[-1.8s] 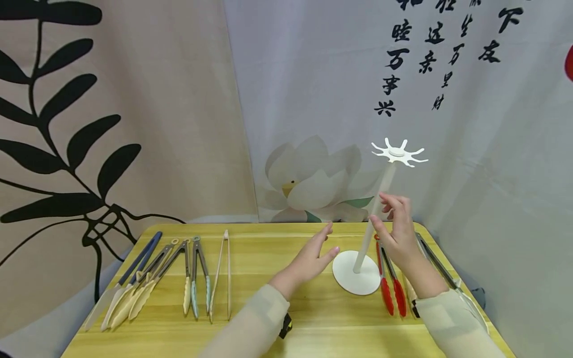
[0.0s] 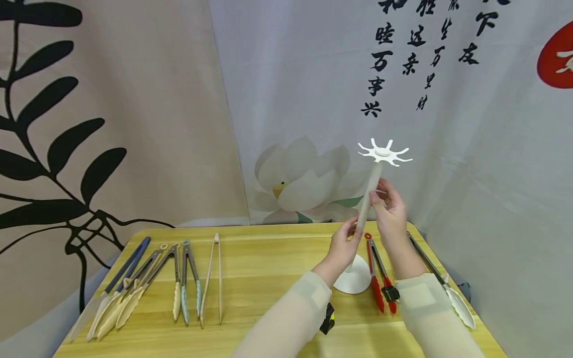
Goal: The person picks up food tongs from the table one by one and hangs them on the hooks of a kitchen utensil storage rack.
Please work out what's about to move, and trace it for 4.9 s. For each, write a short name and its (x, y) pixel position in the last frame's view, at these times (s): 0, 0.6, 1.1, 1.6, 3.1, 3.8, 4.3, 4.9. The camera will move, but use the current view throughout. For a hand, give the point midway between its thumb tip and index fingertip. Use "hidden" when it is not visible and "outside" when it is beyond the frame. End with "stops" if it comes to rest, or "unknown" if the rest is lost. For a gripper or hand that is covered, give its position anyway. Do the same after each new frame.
white utensil rack: (363, 215) (362, 215) (361, 215) (354, 214) (333, 215) (319, 214) (309, 217) (299, 217)
left hand: (356, 221) (357, 220) (356, 219) (348, 218) (326, 219) (315, 221) (305, 221) (295, 222)
right hand: (368, 185) (368, 185) (366, 185) (358, 184) (334, 185) (319, 186) (308, 186) (297, 187)

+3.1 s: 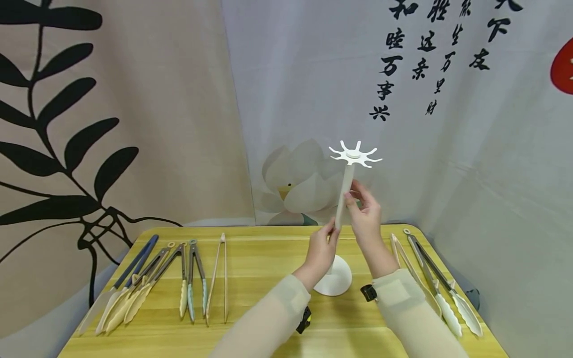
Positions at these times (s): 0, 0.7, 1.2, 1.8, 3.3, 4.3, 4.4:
white utensil rack: (340, 217) (326, 216) (316, 218) (306, 218) (296, 217) stops
left hand: (333, 222) (321, 223) (311, 222) (302, 224) (293, 223) (281, 224) (274, 226)
right hand: (342, 187) (327, 188) (316, 188) (305, 188) (294, 188) (315, 171) (317, 168)

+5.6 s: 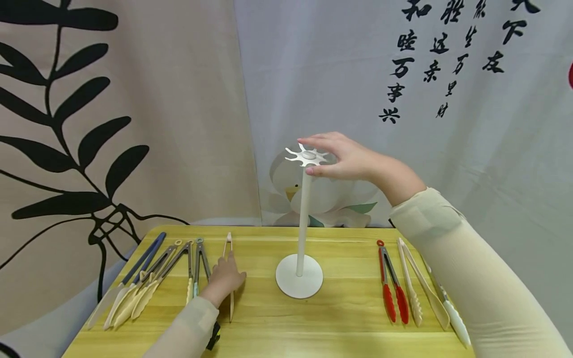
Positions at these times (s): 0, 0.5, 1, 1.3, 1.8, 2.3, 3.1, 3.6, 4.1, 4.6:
cream plastic tongs: (227, 275) (227, 275) (227, 275) (228, 273) (233, 260) (235, 249) (244, 225) (247, 214) (257, 205) (266, 196)
left hand: (232, 261) (225, 266) (225, 271) (228, 272) (230, 252) (231, 243) (239, 223) (242, 213) (251, 208) (260, 200)

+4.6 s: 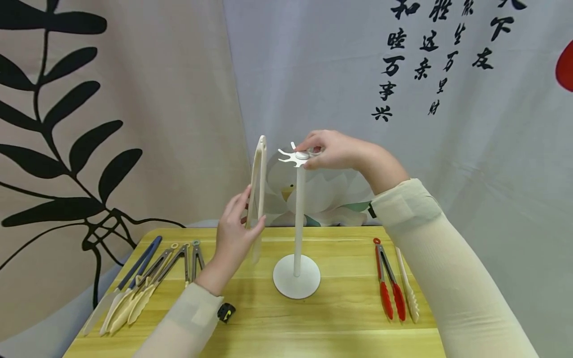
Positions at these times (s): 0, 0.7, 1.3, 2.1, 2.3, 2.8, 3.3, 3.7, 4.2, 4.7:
cream plastic tongs: (257, 197) (263, 194) (264, 195) (266, 197) (268, 198) (271, 199) (275, 200) (280, 199) (282, 199) (284, 198)
left hand: (253, 201) (259, 200) (261, 201) (263, 204) (264, 205) (268, 205) (272, 207) (276, 208) (277, 210) (277, 213)

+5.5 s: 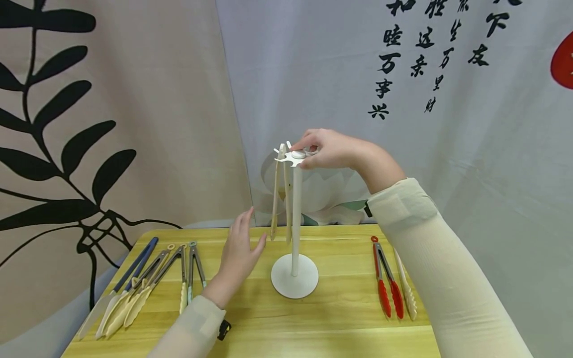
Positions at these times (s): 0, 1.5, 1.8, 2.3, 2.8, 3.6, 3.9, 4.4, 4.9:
light blue and steel tongs: (197, 279) (197, 279) (197, 279) (201, 279) (201, 279) (205, 278) (209, 275) (212, 265) (219, 254)
left hand: (255, 220) (208, 254) (206, 258) (202, 260) (196, 263) (203, 278) (204, 269) (206, 252) (214, 241)

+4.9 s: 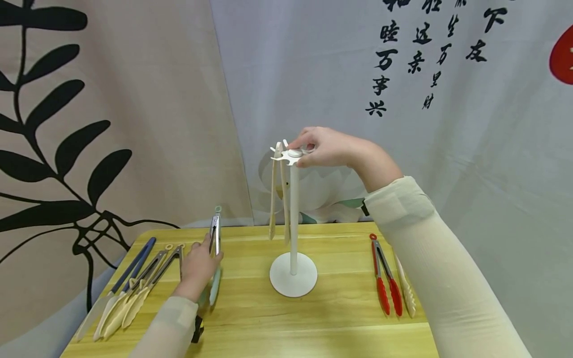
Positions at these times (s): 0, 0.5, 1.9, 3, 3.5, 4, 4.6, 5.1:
light blue and steel tongs: (214, 256) (220, 247) (236, 218) (251, 207) (254, 209) (256, 208) (260, 210) (265, 210)
left hand: (211, 240) (217, 233) (233, 210) (247, 202) (250, 205) (253, 203) (257, 204) (262, 206)

